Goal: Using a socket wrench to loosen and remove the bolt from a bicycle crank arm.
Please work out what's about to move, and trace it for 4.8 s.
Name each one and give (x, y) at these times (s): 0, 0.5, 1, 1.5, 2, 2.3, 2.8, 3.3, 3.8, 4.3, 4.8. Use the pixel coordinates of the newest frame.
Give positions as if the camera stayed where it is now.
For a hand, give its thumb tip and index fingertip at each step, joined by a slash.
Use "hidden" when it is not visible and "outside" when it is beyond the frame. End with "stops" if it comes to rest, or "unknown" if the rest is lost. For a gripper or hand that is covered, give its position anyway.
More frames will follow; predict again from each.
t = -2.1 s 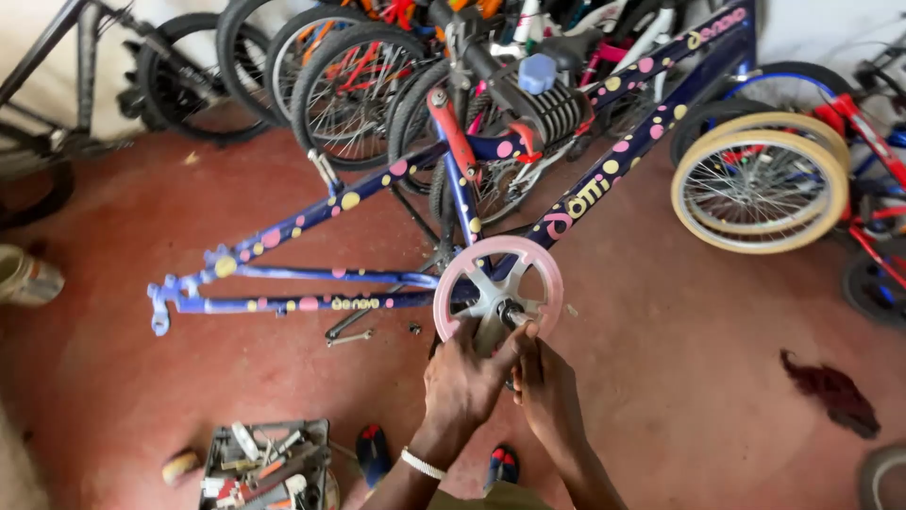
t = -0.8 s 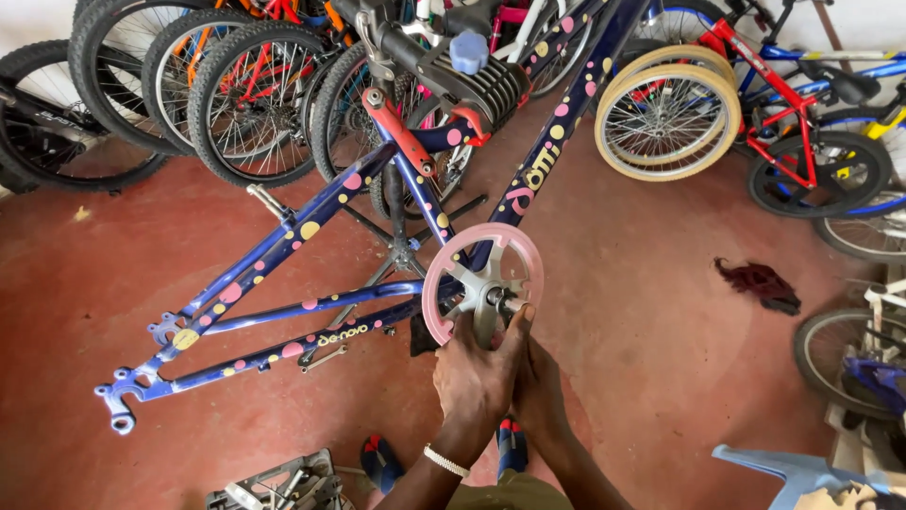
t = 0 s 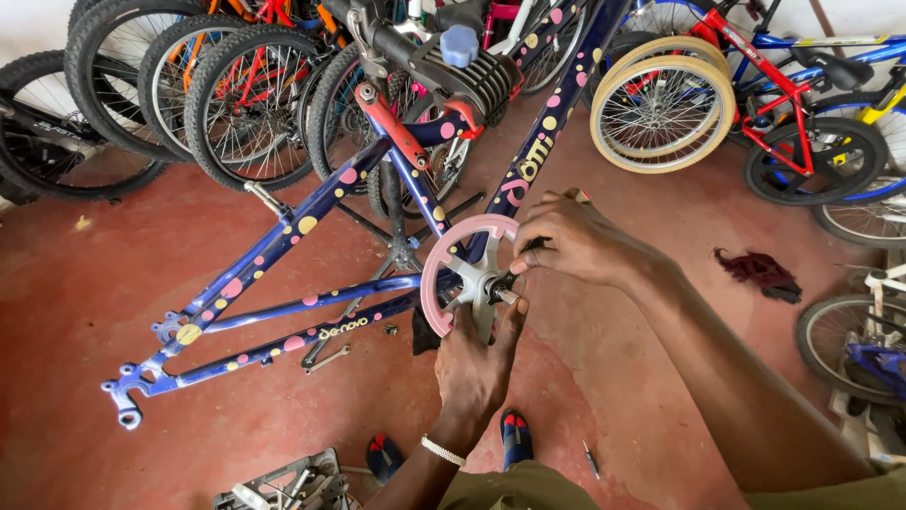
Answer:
socket wrench with black handle: (518, 269) (520, 287) (527, 303) (517, 265) (524, 277) (509, 303) (526, 298) (523, 265) (512, 259) (511, 300) (519, 304)
right hand: (519, 268)/(527, 263) (524, 292)/(529, 296) (534, 309)/(531, 314) (518, 254)/(526, 264) (525, 278)/(527, 278) (509, 328)/(499, 328) (527, 303)/(533, 312) (523, 266)/(533, 262) (508, 263)/(520, 253) (512, 310)/(510, 330) (529, 314)/(524, 337)

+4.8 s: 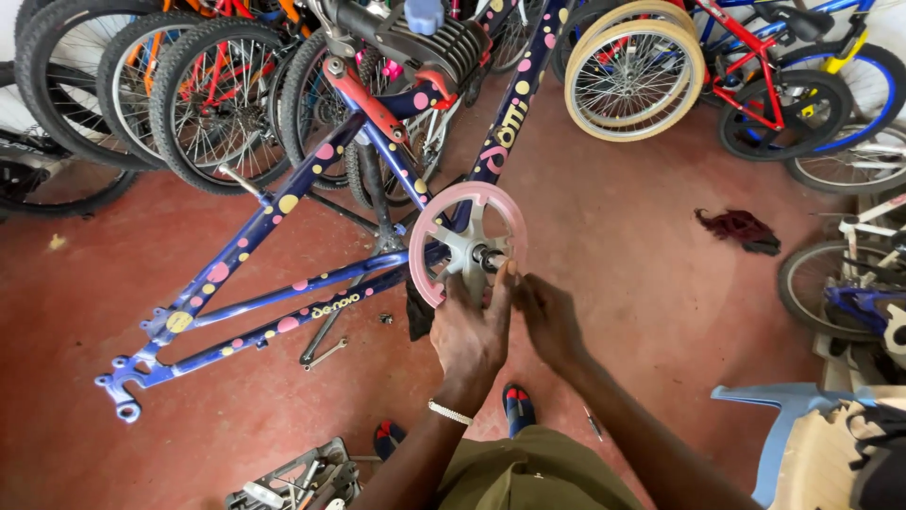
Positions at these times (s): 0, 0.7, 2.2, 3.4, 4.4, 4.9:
socket wrench with black handle: (510, 275) (501, 229) (499, 276) (511, 276) (513, 246) (538, 257)
left hand: (514, 261)/(479, 293) (519, 260)/(481, 289) (526, 269)/(477, 286) (519, 268)/(481, 296) (516, 270)/(483, 296) (479, 281)/(484, 295)
right hand: (521, 284)/(518, 307) (501, 225)/(503, 218) (504, 292)/(495, 324) (514, 270)/(513, 302) (513, 245)/(535, 238) (556, 256)/(553, 290)

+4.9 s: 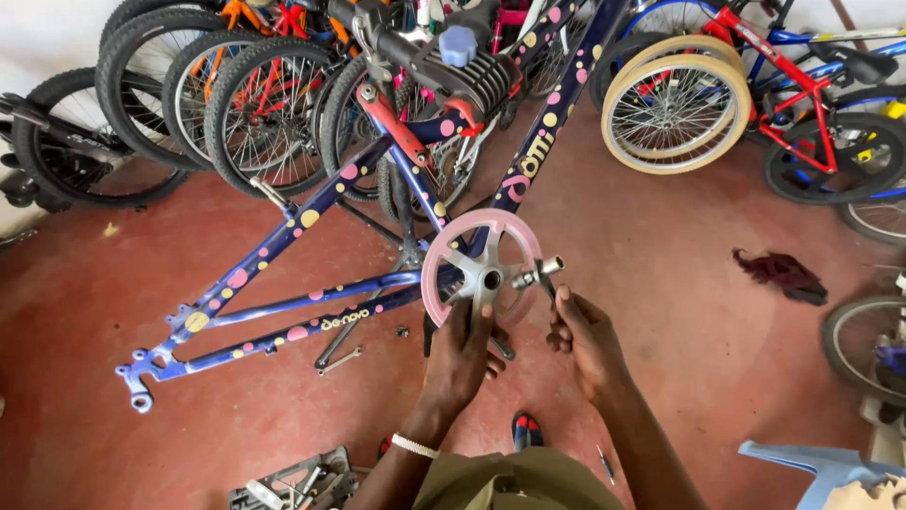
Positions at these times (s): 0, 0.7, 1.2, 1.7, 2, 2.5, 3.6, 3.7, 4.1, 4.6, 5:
socket wrench with black handle: (548, 286) (549, 294) (564, 311) (555, 315) (501, 314) (523, 304) (509, 312) (507, 312) (515, 291) (512, 289) (500, 301)
left hand: (485, 305)/(490, 318) (482, 307)/(491, 330) (487, 322)/(495, 340) (491, 339)/(493, 337) (491, 339)/(493, 330) (490, 333)/(493, 337) (514, 322)/(492, 325) (517, 320)/(493, 325) (517, 313)/(488, 325) (482, 299)/(478, 309) (477, 298)/(477, 311)
right hand: (566, 287)/(561, 320) (550, 323)/(533, 335) (553, 330)/(539, 334) (544, 331)/(533, 339) (510, 342)/(511, 350) (533, 330)/(521, 341) (526, 308)/(513, 364) (525, 306)/(512, 363) (520, 280)/(539, 319) (516, 292)/(526, 335) (507, 296)/(512, 353)

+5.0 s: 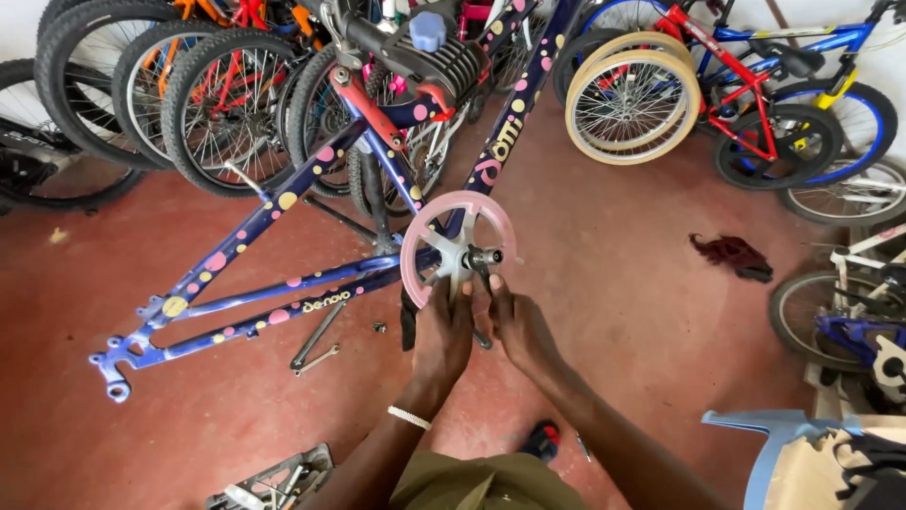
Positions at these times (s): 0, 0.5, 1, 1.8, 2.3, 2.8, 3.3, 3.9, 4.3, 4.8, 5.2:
socket wrench with black handle: (487, 280) (494, 293) (519, 297) (523, 298) (511, 285) (490, 286) (518, 277) (503, 285) (515, 299) (516, 278) (512, 274)
left hand: (465, 278)/(464, 292) (470, 283)/(472, 300) (483, 287)/(481, 309) (482, 297)/(480, 298) (477, 291)/(484, 310) (482, 291)/(489, 314) (476, 289)/(482, 302) (478, 288)/(484, 304) (500, 290)/(484, 302) (519, 293)/(481, 294) (521, 284)/(478, 296)
right hand: (493, 275)/(501, 330) (501, 292)/(509, 347) (535, 292)/(533, 349) (531, 305)/(539, 352) (519, 288)/(520, 328) (496, 286)/(516, 328) (531, 279)/(507, 321) (522, 286)/(494, 328) (518, 299)/(504, 321) (518, 277)/(522, 304) (516, 270)/(524, 296)

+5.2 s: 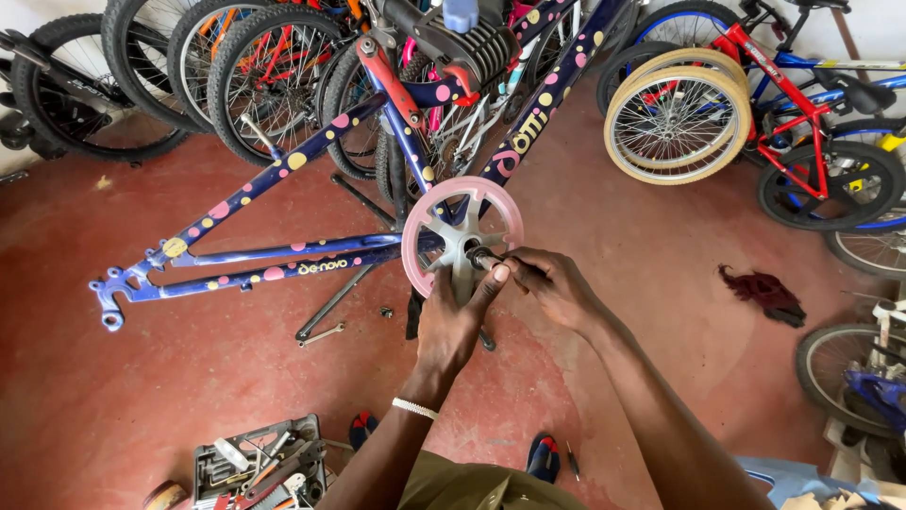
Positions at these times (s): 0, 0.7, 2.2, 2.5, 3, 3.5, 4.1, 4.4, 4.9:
socket wrench with black handle: (507, 264) (511, 254) (513, 248) (504, 273) (498, 270) (494, 267) stops
left hand: (510, 270)/(472, 282) (509, 255)/(471, 284) (508, 261)/(474, 278) (513, 261)/(471, 283) (508, 258)/(473, 285) (511, 254)/(476, 285) (494, 272)/(463, 281) (496, 279)/(451, 297) (502, 257)/(454, 289)
right hand: (512, 260)/(517, 287) (509, 257)/(514, 276) (521, 246)/(519, 253) (501, 285)/(493, 291) (496, 279)/(487, 299) (501, 276)/(490, 305) (492, 274)/(496, 312) (484, 283)/(483, 320) (488, 281)/(480, 315)

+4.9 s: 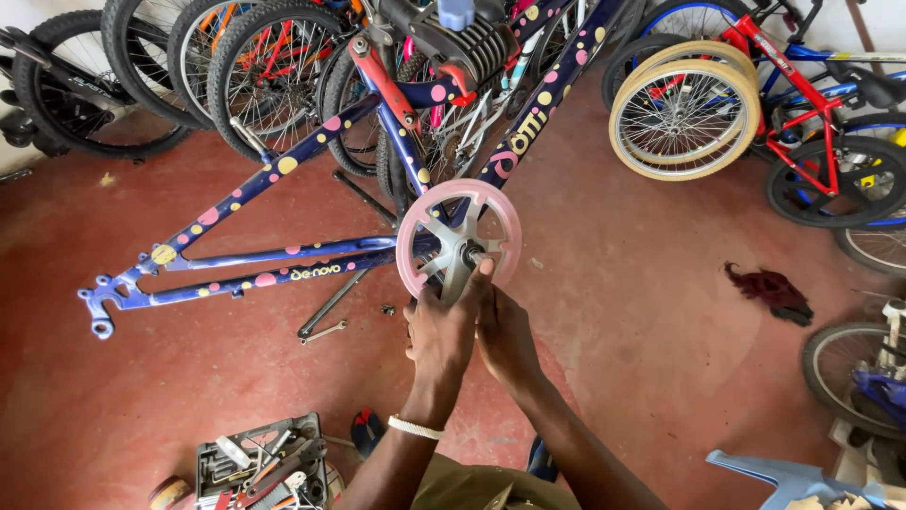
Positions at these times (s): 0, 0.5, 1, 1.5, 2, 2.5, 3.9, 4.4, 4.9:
socket wrench with black handle: (483, 273) (497, 265) (501, 237) (485, 230) (500, 246) (491, 275) (489, 231) (501, 253) (497, 264)
right hand: (482, 283)/(473, 317) (508, 269)/(514, 296) (501, 233)/(510, 219) (484, 229)/(491, 215) (500, 247)/(516, 241) (483, 316)/(486, 321) (491, 223)/(496, 211) (509, 251)/(517, 249) (509, 276)/(517, 283)

